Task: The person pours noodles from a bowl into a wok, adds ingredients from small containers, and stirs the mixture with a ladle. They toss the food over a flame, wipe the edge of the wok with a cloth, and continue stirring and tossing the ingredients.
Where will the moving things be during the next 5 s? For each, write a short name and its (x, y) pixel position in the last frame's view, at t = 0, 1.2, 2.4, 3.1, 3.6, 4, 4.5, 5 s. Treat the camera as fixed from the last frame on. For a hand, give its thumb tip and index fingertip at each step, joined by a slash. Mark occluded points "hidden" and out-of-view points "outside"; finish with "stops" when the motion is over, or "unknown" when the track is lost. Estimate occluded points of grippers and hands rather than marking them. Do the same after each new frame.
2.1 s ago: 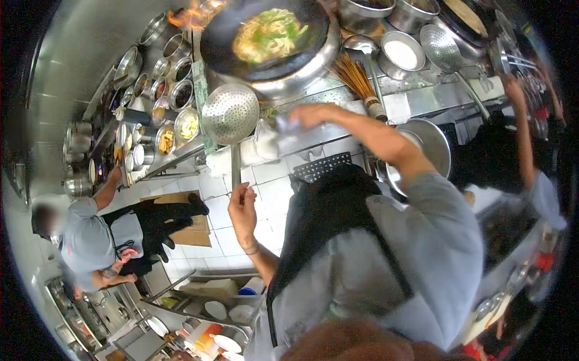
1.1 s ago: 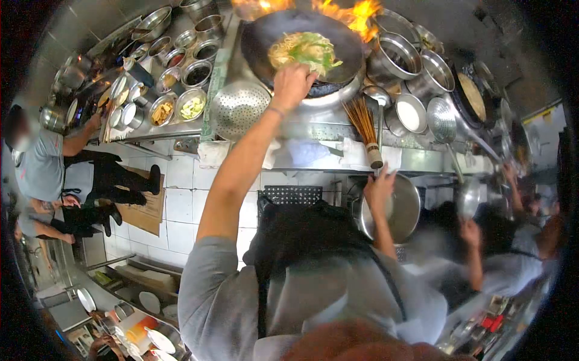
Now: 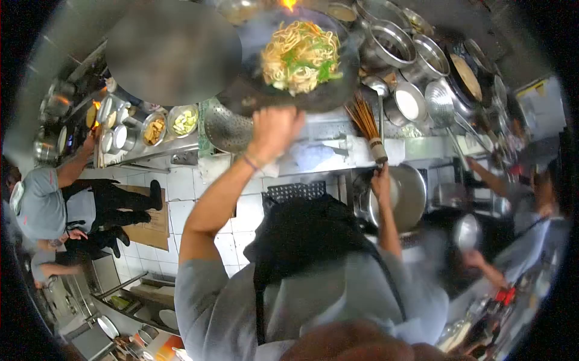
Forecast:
black wok: (294, 61) (303, 53) (285, 60) (290, 49) (290, 49) (290, 49) (291, 67) (283, 74)
long steel ladle: (381, 122) (345, 77) (388, 66) (348, 61) (336, 57) (300, 59) (372, 72) (355, 79)
left hand: (306, 110)/(291, 115) (313, 96)/(305, 83) (313, 88)/(304, 97) (270, 125)/(273, 119) (273, 133)/(267, 126) (304, 97)/(292, 86) (322, 101)/(310, 111) (318, 93)/(310, 99)
right hand: (377, 171)/(385, 160) (335, 73)/(337, 67) (414, 120)/(413, 102) (342, 71)/(349, 58) (332, 73)/(331, 74) (315, 76)/(309, 70) (405, 115)/(405, 102) (400, 107)/(389, 89)

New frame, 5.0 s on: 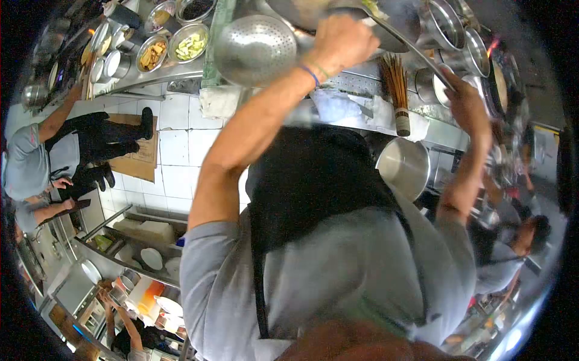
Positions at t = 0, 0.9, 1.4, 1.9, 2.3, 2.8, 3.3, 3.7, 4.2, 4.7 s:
black wok: (330, 11) (347, 11) (338, 10) (328, 2) (334, 12) outside stops
long steel ladle: (407, 43) (402, 33) (397, 24) (419, 47) (408, 20) (391, 28) (378, 0) (378, 12) (397, 54) (389, 18)
left hand: (373, 45)/(361, 48) (359, 48)/(346, 53) (354, 58)/(343, 62) (384, 35)/(367, 37) (353, 57)/(343, 61) (106, 7)/outside unknown
right hand: (452, 95)/(447, 72) (438, 78)/(433, 57) (430, 76)/(427, 54) (459, 98)/(451, 71) (432, 72)/(434, 51) (380, 60)/(391, 52) (374, 9)/(374, 15) (400, 64)/(400, 39) (428, 113)/(430, 92) (399, 66)/(404, 50)

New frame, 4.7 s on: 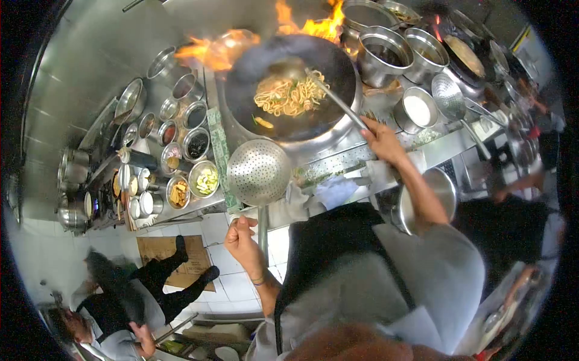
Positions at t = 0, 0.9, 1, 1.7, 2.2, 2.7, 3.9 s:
long steel ladle: (335, 97) (345, 78) (331, 75) (356, 105) (302, 86) (355, 105) (363, 111)
left hand: (241, 218)/(253, 224) (305, 215)/(313, 225) (306, 209)/(312, 221) (260, 223)/(262, 238) (273, 218)/(272, 231) (316, 161)/(310, 164) (318, 123)/(313, 131)
right hand: (363, 135)/(361, 117) (357, 102)/(352, 88) (340, 99)/(335, 92) (372, 146)/(374, 129) (332, 103)/(326, 97) (385, 143)/(382, 126) (392, 152)/(392, 142)

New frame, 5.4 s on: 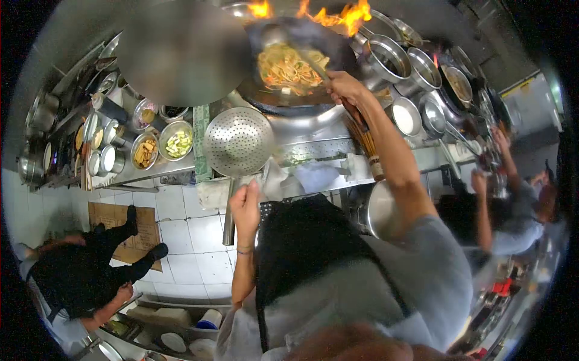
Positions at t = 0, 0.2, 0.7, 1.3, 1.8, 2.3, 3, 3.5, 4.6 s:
black wok: (297, 65) (297, 65) (291, 72) (325, 105) (329, 93) (301, 79) (306, 90) (298, 91) (302, 87)
long steel ladle: (315, 68) (331, 80) (363, 112) (369, 88) (375, 83) (327, 87) (366, 100) (358, 87) (345, 81)
left hand: (255, 183)/(261, 196) (312, 140)/(307, 142) (323, 101)/(310, 110) (337, 140)/(325, 147) (342, 124)/(332, 130) (321, 99)/(311, 102) (333, 102)/(319, 113) (334, 107)/(321, 117) (325, 112)/(314, 121)
right hand: (329, 85)/(323, 79) (367, 100)/(356, 83) (400, 147)/(394, 129) (394, 107)/(386, 90) (397, 102)/(391, 87) (363, 110)/(355, 98) (407, 117)/(397, 102) (388, 100)/(379, 86) (382, 102)/(374, 87)

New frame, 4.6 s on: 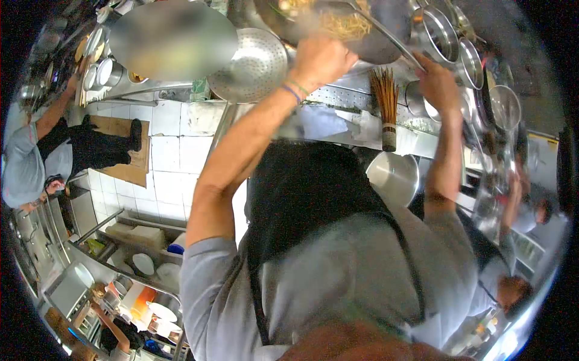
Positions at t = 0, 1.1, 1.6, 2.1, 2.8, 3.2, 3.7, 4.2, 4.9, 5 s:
black wok: (335, 22) (331, 14) (342, 36) (336, 36) (332, 27) (329, 15) (325, 12) (323, 6) (324, 10) (324, 10)
long steel ladle: (387, 34) (365, 31) (409, 58) (395, 50) (391, 46) (381, 37) (382, 44) (412, 31) (382, 22) (365, 21)
left hand: (354, 57)/(338, 63) (341, 58)/(340, 49) (364, 76)/(345, 82) (347, 75)/(334, 78) (354, 51)/(339, 57) (355, 48)/(341, 52) (359, 50)/(344, 55) (342, 51)/(330, 57) (277, 104)/(276, 103) (290, 105)/(288, 103)
right hand: (422, 73)/(418, 53) (391, 65)/(388, 48) (426, 94)/(426, 73) (425, 99)/(421, 77) (423, 85)/(418, 63) (415, 77)/(410, 56) (422, 88)/(415, 66) (435, 79)/(438, 58) (406, 58)/(401, 42) (391, 56)/(386, 39)

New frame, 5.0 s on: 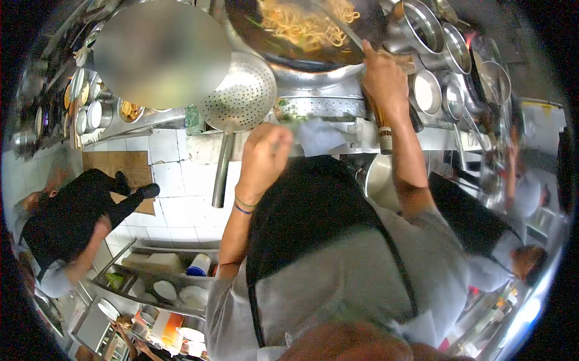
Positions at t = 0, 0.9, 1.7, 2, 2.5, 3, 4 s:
black wok: (306, 27) (321, 41) (308, 18) (311, 13) (311, 13) (311, 13) (314, 26)
long steel ladle: (348, 32) (395, 67) (412, 62) (359, 69) (353, 30) (351, 42) (373, 57)
left hand: (287, 137)/(284, 135) (354, 84)/(337, 94) (335, 70)/(326, 73) (285, 131)/(286, 115) (242, 154)/(247, 149) (319, 101)/(327, 88) (343, 92)/(329, 96)
right hand: (379, 65)/(372, 48) (418, 110)/(417, 88) (422, 116)/(429, 97) (361, 120)/(371, 105) (359, 57)/(358, 53) (389, 78)/(383, 53) (417, 107)/(408, 82)

